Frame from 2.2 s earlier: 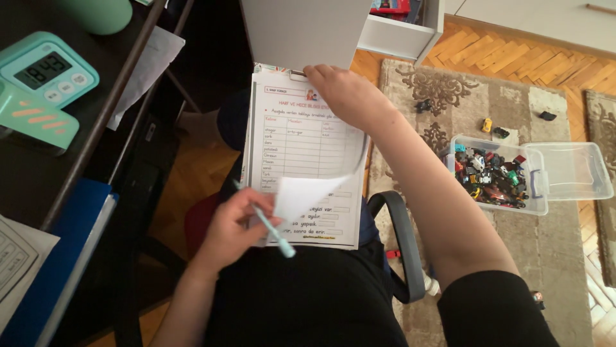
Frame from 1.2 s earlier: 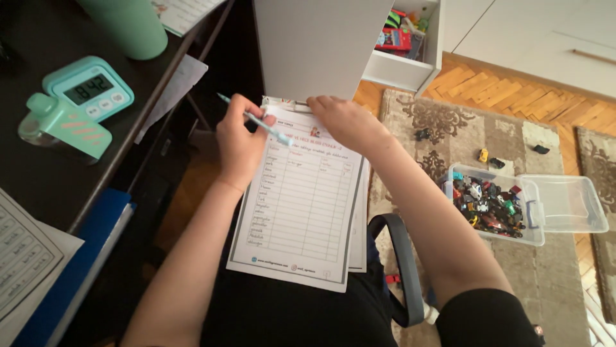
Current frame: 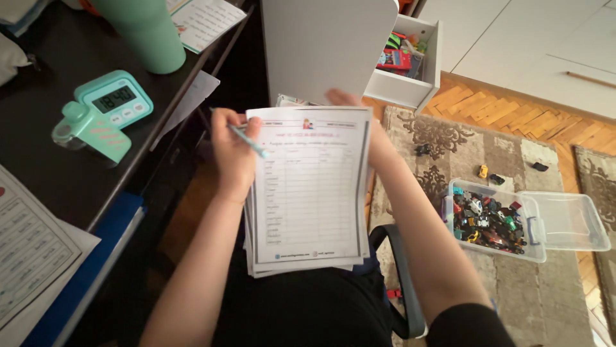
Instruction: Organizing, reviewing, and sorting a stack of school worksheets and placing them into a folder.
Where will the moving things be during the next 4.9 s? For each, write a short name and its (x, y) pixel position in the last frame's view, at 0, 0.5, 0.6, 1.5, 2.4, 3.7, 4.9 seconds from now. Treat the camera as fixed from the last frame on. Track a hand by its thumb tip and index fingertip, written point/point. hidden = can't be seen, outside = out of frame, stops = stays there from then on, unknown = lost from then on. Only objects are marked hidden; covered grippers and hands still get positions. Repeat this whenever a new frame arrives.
light blue mechanical pencil: (243, 137) (262, 156) (278, 192) (282, 236) (268, 266) (277, 261) (272, 254)
left hand: (259, 120)/(240, 124) (282, 142)/(264, 132) (299, 182)/(291, 165) (303, 253)/(291, 200) (288, 243)/(285, 236) (297, 269)/(290, 245) (290, 265)/(284, 242)
right hand: (334, 118)/(331, 97) (350, 230)/(345, 197) (334, 243)/(328, 209) (330, 270)/(311, 222) (339, 224)/(340, 214) (342, 243)/(340, 237) (344, 241)/(342, 227)

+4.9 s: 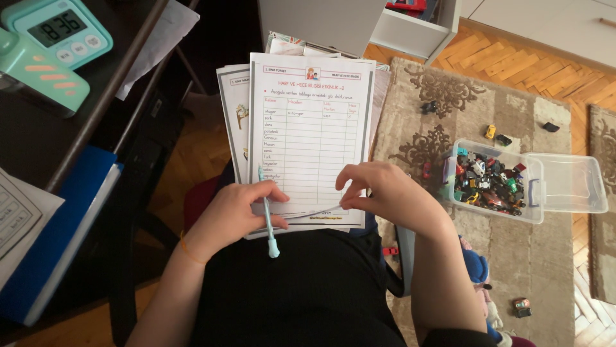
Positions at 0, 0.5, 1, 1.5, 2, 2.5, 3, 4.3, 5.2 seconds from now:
light blue mechanical pencil: (268, 214) (268, 216) (172, 169) (142, 172) (147, 174) (213, 186) (197, 184) (159, 182) (142, 187)
bundle of worksheets with a word table on top: (308, 141) (310, 140) (286, 134) (280, 133) (282, 135) (309, 139) (296, 136) (291, 138) (291, 139)
left hand: (287, 226)/(281, 202) (282, 210)/(280, 202) (174, 149)/(160, 147) (144, 150)/(132, 159) (152, 152)/(139, 158) (229, 174)/(220, 166) (220, 162)/(205, 165) (171, 154)/(156, 165) (147, 156)/(134, 168)
right hand: (345, 203)/(343, 189) (342, 202)/(344, 148) (337, 235)/(324, 175) (333, 238)/(318, 176) (331, 237)/(317, 175) (338, 199)/(332, 198) (336, 185)/(370, 121) (347, 216)/(336, 205) (353, 215)/(340, 204)

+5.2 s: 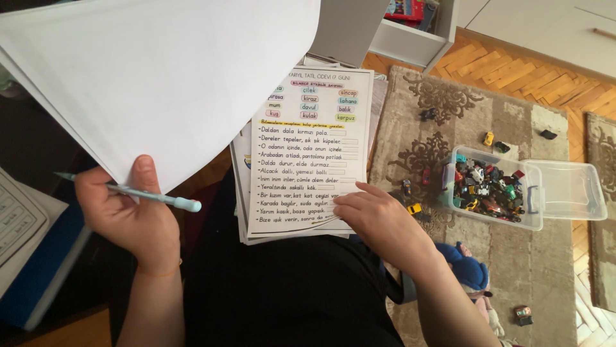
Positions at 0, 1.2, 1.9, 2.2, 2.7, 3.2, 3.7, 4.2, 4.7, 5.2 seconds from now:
light blue mechanical pencil: (140, 193) (140, 192) (139, 193) (139, 194) (260, 237) (154, 201) (143, 198) (144, 197) (232, 216) (181, 199)
bundle of worksheets with a word table on top: (289, 145) (289, 145) (288, 145) (287, 145) (306, 147) (284, 141) (281, 143) (281, 144) (307, 146) (290, 142)
left hand: (144, 163)/(131, 174) (146, 158)/(131, 170) (147, 164)/(131, 173) (147, 162)/(130, 171) (284, 233)/(272, 216) (160, 166)/(151, 178) (149, 166)/(140, 170) (150, 166)/(143, 171) (253, 201)/(248, 189) (203, 172)/(192, 177)
right hand: (351, 222)/(337, 210) (347, 222)/(338, 211) (346, 222)/(337, 211) (346, 222)/(337, 211) (345, 216)/(340, 209) (334, 230)/(326, 188) (332, 239)/(321, 189) (335, 241)/(322, 192) (346, 225)/(334, 210) (335, 220)/(344, 162)

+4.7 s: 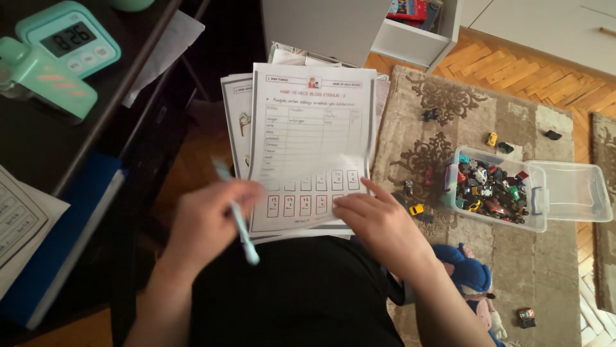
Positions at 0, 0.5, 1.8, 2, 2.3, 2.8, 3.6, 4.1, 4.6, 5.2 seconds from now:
light blue mechanical pencil: (238, 216) (188, 199) (241, 209) (212, 203) (196, 204) (265, 228) (234, 152) (188, 170) outside outside
bundle of worksheets with a word table on top: (312, 147) (296, 142) (306, 141) (301, 143) (294, 141) (317, 142) (328, 130) (283, 91) outside outside
left hand: (259, 201)/(254, 189) (210, 173)/(198, 177) (259, 189)/(258, 179) (227, 171)/(219, 169) (209, 169)/(197, 164) (283, 208)/(283, 208) (263, 132)/(239, 104) (192, 133)/(189, 129) outside outside
right hand: (352, 225)/(339, 211) (340, 221)/(349, 163) (354, 186)/(390, 158) (348, 190)/(385, 169) (347, 199)/(373, 205) (372, 164)/(347, 165) (368, 134)/(380, 111) (337, 132)/(343, 109) (48, 153)/(46, 138) (6, 184)/(5, 117)

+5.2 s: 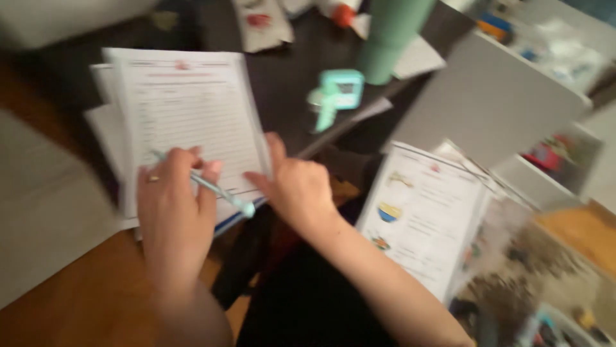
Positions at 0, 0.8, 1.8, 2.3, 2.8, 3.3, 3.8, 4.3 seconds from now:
light blue mechanical pencil: (207, 185) (348, 233) (352, 227) (351, 231) (335, 234) (357, 224) (388, 280) (388, 281)
bundle of worksheets with a word table on top: (191, 135) (252, 189) stops
stack of illustrated math worksheets: (422, 220) (404, 235) (409, 233) (408, 234) (400, 229) (420, 231) (429, 232) (425, 232)
floral clipboard folder: (489, 214) (489, 214) (489, 214) (467, 211) (460, 235) (448, 176) stops
left hand: (218, 165)/(199, 162) (363, 231)/(349, 217) (364, 229)/(355, 213) (364, 231)/(357, 211) (350, 231)/(345, 223) (372, 221)/(366, 213) (398, 288)/(399, 267) (391, 308)/(402, 274)
right hand: (251, 174)/(276, 139) (426, 257)/(466, 241) (430, 255)/(473, 237) (454, 191)/(460, 179) (465, 185)/(469, 171) (497, 216)/(517, 202) (425, 334)/(428, 269) (427, 327)/(426, 272)

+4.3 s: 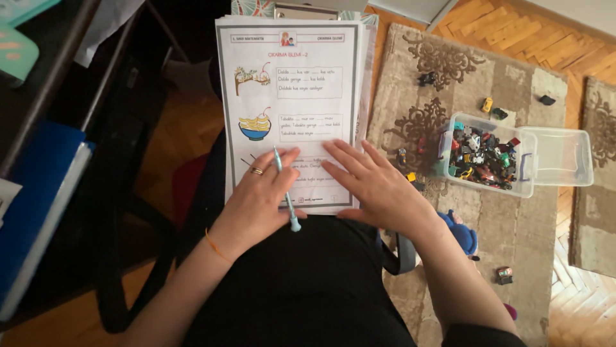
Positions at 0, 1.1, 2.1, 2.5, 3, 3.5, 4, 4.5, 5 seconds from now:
light blue mechanical pencil: (286, 190) (290, 184) (304, 166) (289, 132) (284, 134) (277, 138) (261, 135) (244, 123) (243, 118)
stack of illustrated math worksheets: (291, 118) (291, 118) (302, 123) (304, 125) (303, 122) (304, 122) (299, 124) (293, 127) (292, 126)
left hand: (300, 215)/(297, 176) (311, 209)/(300, 165) (326, 179)/(317, 148) (321, 135)/(301, 106) (316, 130)/(302, 97) (306, 122)/(299, 105) (295, 116)/(278, 100) (250, 111)/(235, 102) (246, 107)/(233, 97)
right hand: (342, 216)/(324, 160) (322, 157)/(319, 110) (339, 79)/(368, 28) (323, 117)/(312, 96) (320, 121)/(316, 94) (329, 127)/(320, 79) (339, 99)/(332, 69) (335, 69)/(361, 12) (332, 68)/(349, 17)

